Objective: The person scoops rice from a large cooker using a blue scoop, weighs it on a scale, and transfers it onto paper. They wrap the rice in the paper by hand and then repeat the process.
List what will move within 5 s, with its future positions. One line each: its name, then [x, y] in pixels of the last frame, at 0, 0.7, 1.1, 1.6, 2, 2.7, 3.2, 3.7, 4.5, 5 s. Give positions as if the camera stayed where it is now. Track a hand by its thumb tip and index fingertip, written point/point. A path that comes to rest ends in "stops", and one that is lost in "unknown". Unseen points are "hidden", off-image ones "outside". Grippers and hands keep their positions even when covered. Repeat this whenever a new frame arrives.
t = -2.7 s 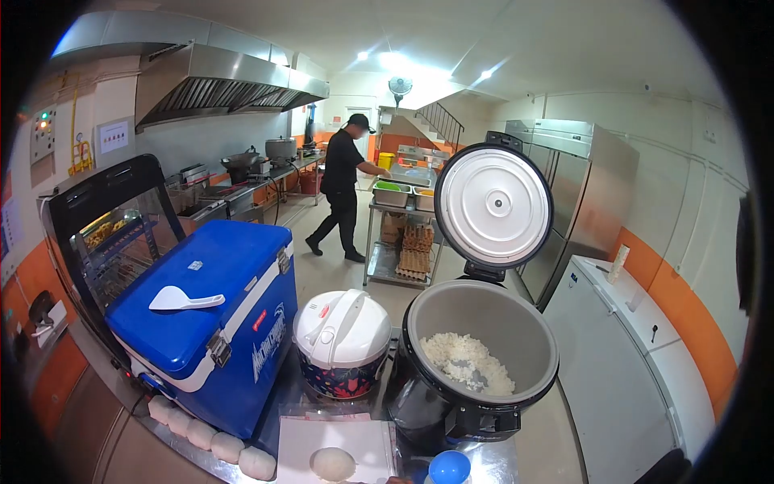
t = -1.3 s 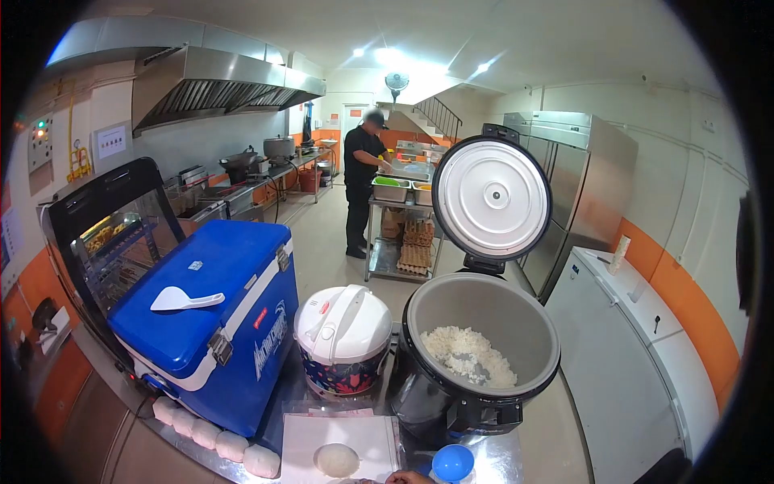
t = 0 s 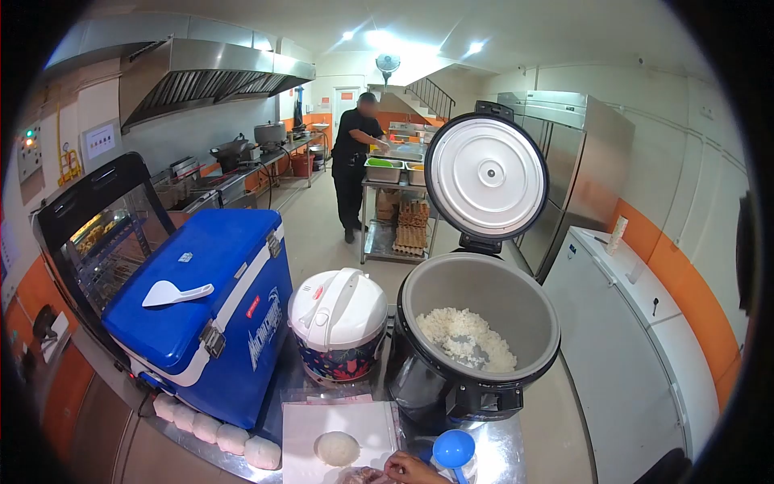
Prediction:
right hand: [385, 470]/[386, 467] [378, 469]/[379, 457] [382, 469]/[381, 464] [386, 450]/[385, 451] [383, 439]/[384, 439] [395, 468]/[396, 464] [396, 457]/[396, 459] [394, 450]/[394, 452] [395, 449]/[396, 451] [389, 445]/[390, 443]

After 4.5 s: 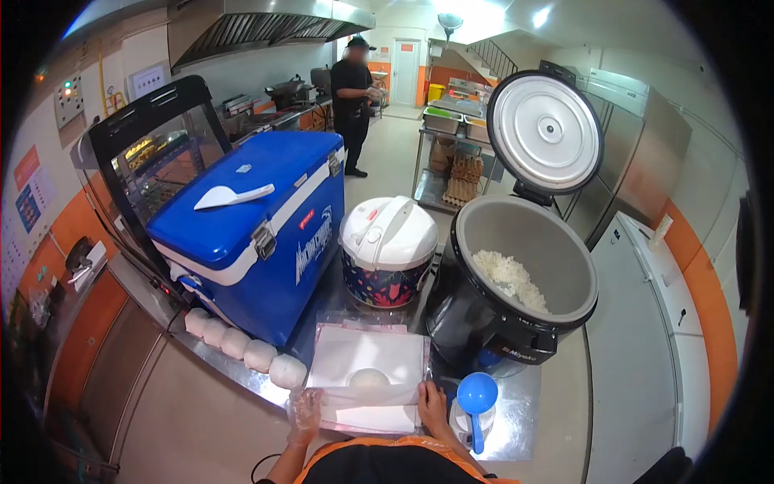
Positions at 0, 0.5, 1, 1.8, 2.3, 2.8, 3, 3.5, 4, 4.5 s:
left hand: [317, 397]/[314, 388] [317, 391]/[317, 383] [364, 418]/[346, 391] [357, 354]/[350, 342] [357, 352]/[355, 347] [358, 349]/[358, 342] [358, 347]/[360, 342] [350, 362]/[351, 358] [344, 388]/[348, 380] [359, 386]/[364, 374]
right hand: [421, 383]/[421, 386] [416, 379]/[417, 378] [382, 413]/[389, 388] [393, 354]/[392, 344] [387, 350]/[385, 335] [375, 350]/[375, 338] [376, 346]/[376, 338] [388, 363]/[386, 358] [406, 379]/[405, 374] [375, 398]/[368, 386]

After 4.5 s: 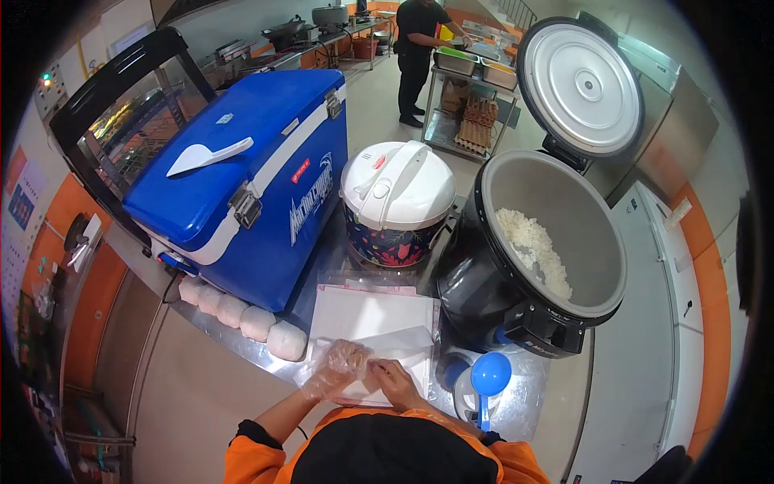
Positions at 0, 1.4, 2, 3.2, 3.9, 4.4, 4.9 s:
left hand: [362, 362]/[367, 349] [353, 370]/[349, 368] [349, 387]/[350, 370] [343, 367]/[341, 358] [350, 368]/[348, 362] [347, 347]/[338, 346] [349, 354]/[348, 346]
right hand: [379, 375]/[373, 362] [400, 357]/[394, 350] [407, 370]/[400, 358] [397, 350]/[399, 332] [393, 362]/[392, 353] [392, 351]/[399, 346] [393, 354]/[395, 345]

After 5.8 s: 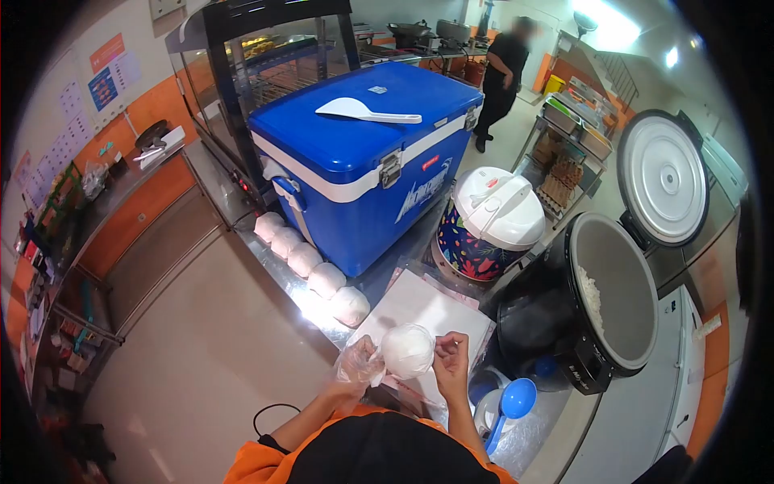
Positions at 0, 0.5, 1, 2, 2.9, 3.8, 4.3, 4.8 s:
rice ball with white wrapping paper: [408, 350] [397, 344] [412, 359] [374, 319] [388, 305] [376, 284] stops
left hand: [388, 360]/[372, 354] [379, 362]/[365, 364] [399, 377]/[396, 378] [366, 294]/[374, 295] [390, 274]/[382, 271] [389, 310]/[388, 294] [389, 347]/[372, 334] [386, 334]/[374, 333]
right hand: [427, 352]/[436, 338] [431, 345]/[417, 336] [442, 344]/[424, 340] [434, 339]/[418, 339] [402, 324]/[413, 304] [452, 346]/[475, 334] [467, 354]/[492, 345] [473, 363]/[480, 356]

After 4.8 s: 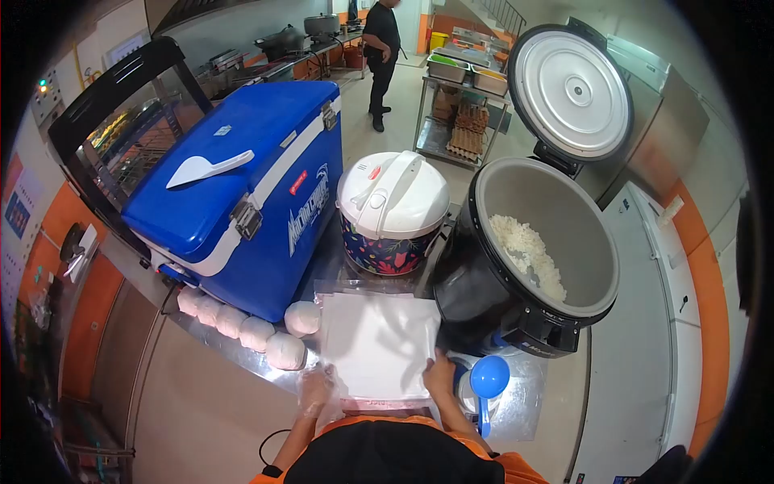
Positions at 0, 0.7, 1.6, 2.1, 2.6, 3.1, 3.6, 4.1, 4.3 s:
stack of wrapping papers with plastic sleeve: [379, 347] [368, 343] [386, 370] [372, 373] [386, 365] [389, 368] [413, 379] [396, 370] [380, 367]
blue plastic scoop: [489, 382] [489, 382] [489, 382] [489, 382] [489, 382] [489, 382] [504, 382] [607, 387] [635, 374]
left hand: [330, 365]/[320, 366] [332, 356]/[319, 357] [320, 373]/[330, 366] [340, 388]/[330, 377] [357, 374]/[353, 367] [359, 370]/[342, 366] [382, 378]/[375, 371] [439, 388]/[419, 360] [474, 409]/[470, 371]
right hand: [429, 358]/[434, 347] [409, 346]/[427, 330] [429, 369]/[439, 350] [508, 366]/[560, 366] [512, 323]/[578, 343] [486, 404]/[520, 392] [504, 409]/[517, 402] [582, 397]/[579, 390] [605, 383]/[603, 376]

